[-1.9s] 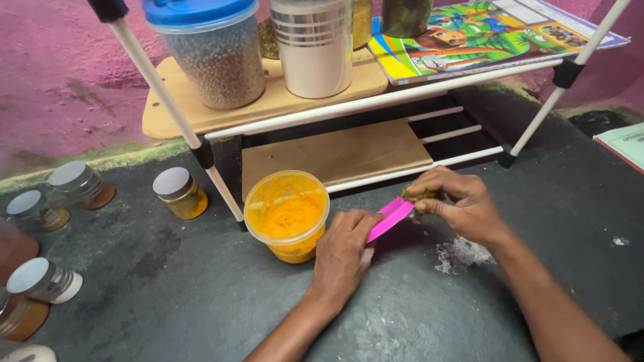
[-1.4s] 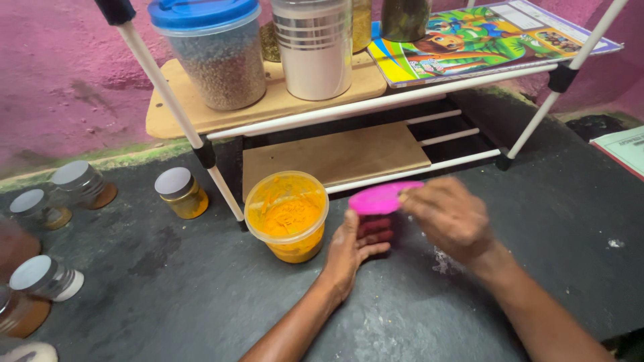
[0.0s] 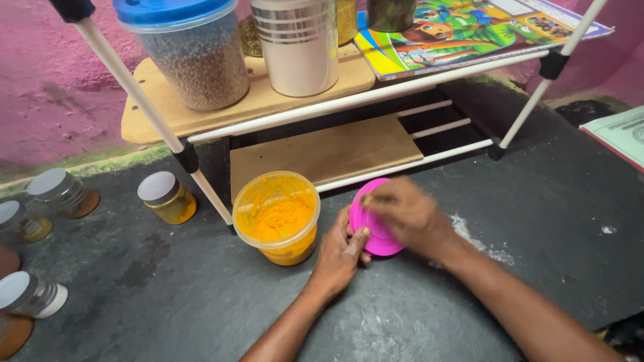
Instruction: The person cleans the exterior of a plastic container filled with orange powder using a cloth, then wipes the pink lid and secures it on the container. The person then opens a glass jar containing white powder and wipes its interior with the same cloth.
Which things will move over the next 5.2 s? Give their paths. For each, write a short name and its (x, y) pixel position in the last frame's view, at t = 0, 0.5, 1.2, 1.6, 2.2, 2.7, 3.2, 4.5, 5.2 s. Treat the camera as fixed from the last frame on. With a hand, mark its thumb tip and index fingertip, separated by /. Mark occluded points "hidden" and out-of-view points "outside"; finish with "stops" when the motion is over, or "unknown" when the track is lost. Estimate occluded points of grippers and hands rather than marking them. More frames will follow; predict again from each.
pink plastic lid: (378, 218) (381, 222) (384, 217) (383, 217) (385, 210) (363, 197) (386, 210) (366, 201) (368, 198)
yellow-green patterned cloth: (371, 201) (371, 203) (360, 211) (380, 186) (365, 213) (377, 221) (367, 199) (386, 198) (389, 196)
left hand: (367, 231)/(362, 205) (372, 234)/(370, 211) (371, 235)/(364, 206) (371, 235)/(365, 208) (368, 234)/(361, 202) (343, 216)/(346, 200) (370, 229)/(365, 210) (353, 219)/(350, 201) (355, 218)/(351, 198)
right hand: (376, 215)/(367, 204) (379, 208)/(373, 200) (375, 210)/(372, 203) (378, 209)/(373, 201) (370, 225)/(364, 213) (388, 232)/(382, 227) (371, 214)/(364, 201) (391, 196)/(391, 191) (389, 210)/(390, 206)

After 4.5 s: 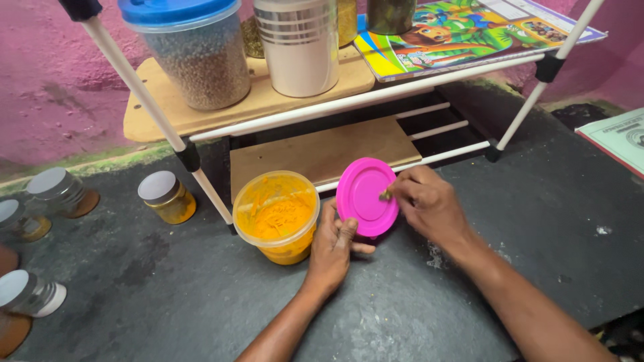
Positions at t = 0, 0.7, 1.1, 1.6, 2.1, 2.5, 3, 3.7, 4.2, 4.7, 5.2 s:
pink plastic lid: (367, 197) (369, 194) (383, 206) (382, 208) (373, 200) (363, 193) (379, 206) (363, 194) (273, 190) (264, 206) (260, 207)
yellow-green patterned cloth: (387, 194) (390, 192) (382, 182) (389, 185) (392, 191) (393, 218) (426, 218) stops
left hand: (354, 215)/(351, 197) (356, 214)/(352, 194) (373, 222)/(366, 201) (373, 225)/(365, 206) (360, 219)/(353, 198) (350, 216)/(343, 198) (364, 226)/(346, 193) (353, 222)/(310, 165) (260, 230)/(214, 176) (236, 234)/(228, 201) (247, 260)/(240, 218)
right hand: (392, 193)/(392, 187) (390, 207)/(391, 202) (384, 186)/(383, 181) (384, 192)/(386, 187) (397, 183)/(398, 177) (396, 212)/(395, 207) (416, 202)/(410, 187) (390, 177)/(378, 155) (300, 169)/(298, 156) (288, 186)/(285, 170) (305, 251)/(284, 214)

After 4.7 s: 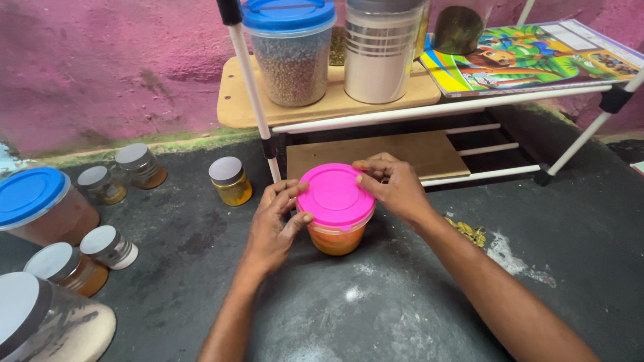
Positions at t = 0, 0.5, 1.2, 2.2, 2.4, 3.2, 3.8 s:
pink plastic lid: (335, 194) (335, 194) (335, 197) (350, 196) (360, 197) outside outside
plastic container of orange powder: (336, 223) (336, 223) (336, 223) (345, 222) (352, 223) (567, 95) (563, 26)
left hand: (312, 214)/(307, 186) (317, 238)/(317, 201) (320, 234)/(313, 203) (329, 240)/(295, 175) (339, 237)/(308, 184) (506, 123)/(480, 64) (487, 61)/(480, 26)
right hand: (357, 180)/(354, 166) (371, 238)/(356, 202) (368, 228)/(357, 203) (370, 230)/(373, 177) (375, 233)/(377, 186) (572, 121)/(573, 80) (547, 42)/(564, 7)

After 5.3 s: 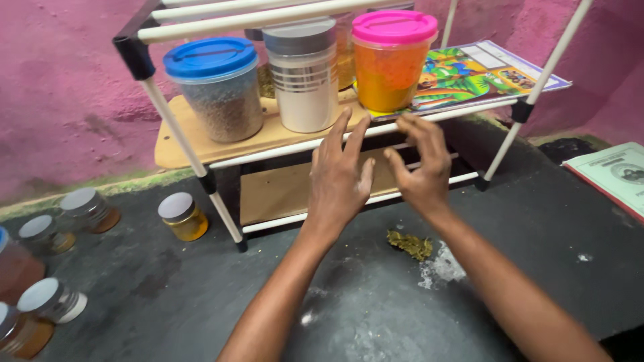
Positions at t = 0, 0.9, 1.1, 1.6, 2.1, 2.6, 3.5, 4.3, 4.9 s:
clear jar of white powder: outside outside (52, 355) (151, 333) (232, 308) (255, 305) (259, 306) (266, 300) (265, 302)
grey screw-on jar lid: outside outside outside (32, 337) (190, 285) (202, 285) (221, 285) (223, 276) (238, 273)
left hand: (371, 164)/(365, 116) (94, 315)/(46, 268) (74, 320)/(27, 278) (191, 311)/(146, 246) (250, 300)/(216, 225) (294, 306)/(228, 242) (294, 302)/(255, 241) (299, 305)/(256, 238) (299, 306)/(256, 239)
right hand: (387, 151)/(401, 121) (170, 317)/(157, 299) (176, 319)/(162, 301) (197, 302)/(185, 261) (272, 295)/(250, 227) (256, 306)/(243, 223) (295, 292)/(237, 259) (265, 299)/(248, 233) (269, 297)/(252, 234)

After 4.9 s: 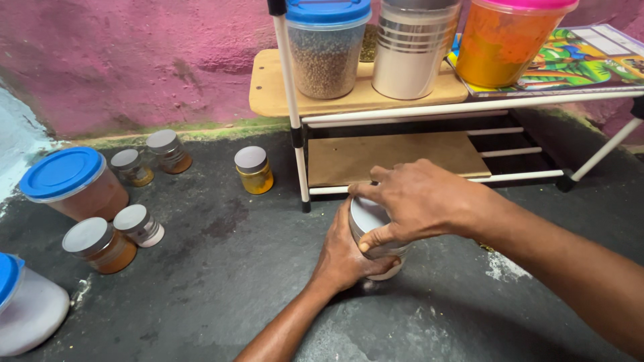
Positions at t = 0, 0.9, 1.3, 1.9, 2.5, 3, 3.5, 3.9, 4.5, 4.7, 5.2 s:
clear jar of white powder: (379, 251) (381, 242) (388, 234) (394, 241) (389, 240) (391, 241) (388, 237) (393, 236) stops
grey screw-on jar lid: (376, 216) (405, 201) (449, 210) (443, 230) (451, 223) stops
left hand: (397, 264)/(353, 194) (395, 264)/(359, 192) (398, 276)/(365, 194) (393, 280)/(378, 207) (395, 279)/(378, 204) (396, 278)/(378, 205) (397, 277)/(376, 199) (392, 272)/(383, 203) (399, 272)/(384, 204) (399, 269)/(382, 202) (400, 274)/(376, 198)
right hand: (379, 249)/(358, 186) (430, 239)/(376, 187) (466, 217)/(450, 171) (442, 241)/(436, 203) (405, 259)/(395, 252) (377, 264)/(369, 253) (391, 250)/(381, 243) (403, 244)/(392, 227) (397, 238)/(390, 231) (400, 246)/(391, 238) (389, 251)/(381, 246)

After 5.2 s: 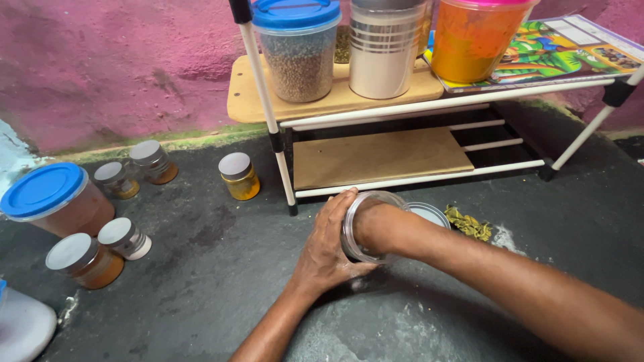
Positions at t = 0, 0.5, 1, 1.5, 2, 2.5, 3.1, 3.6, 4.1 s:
left hand: (380, 268)/(352, 194) (384, 262)/(349, 192) (384, 254)/(342, 185) (389, 261)/(340, 188) (390, 261)/(340, 187) (389, 261)/(339, 187) (388, 262)/(339, 187) (387, 263)/(340, 187) (392, 275)/(357, 195)
right hand: (373, 247)/(365, 242) (373, 247)/(362, 240) (369, 237)/(356, 221) (363, 231)/(356, 223) (360, 194)/(359, 200) (377, 180)/(364, 182) (382, 173)/(368, 173) (388, 206)/(369, 211) (378, 253)/(363, 246)

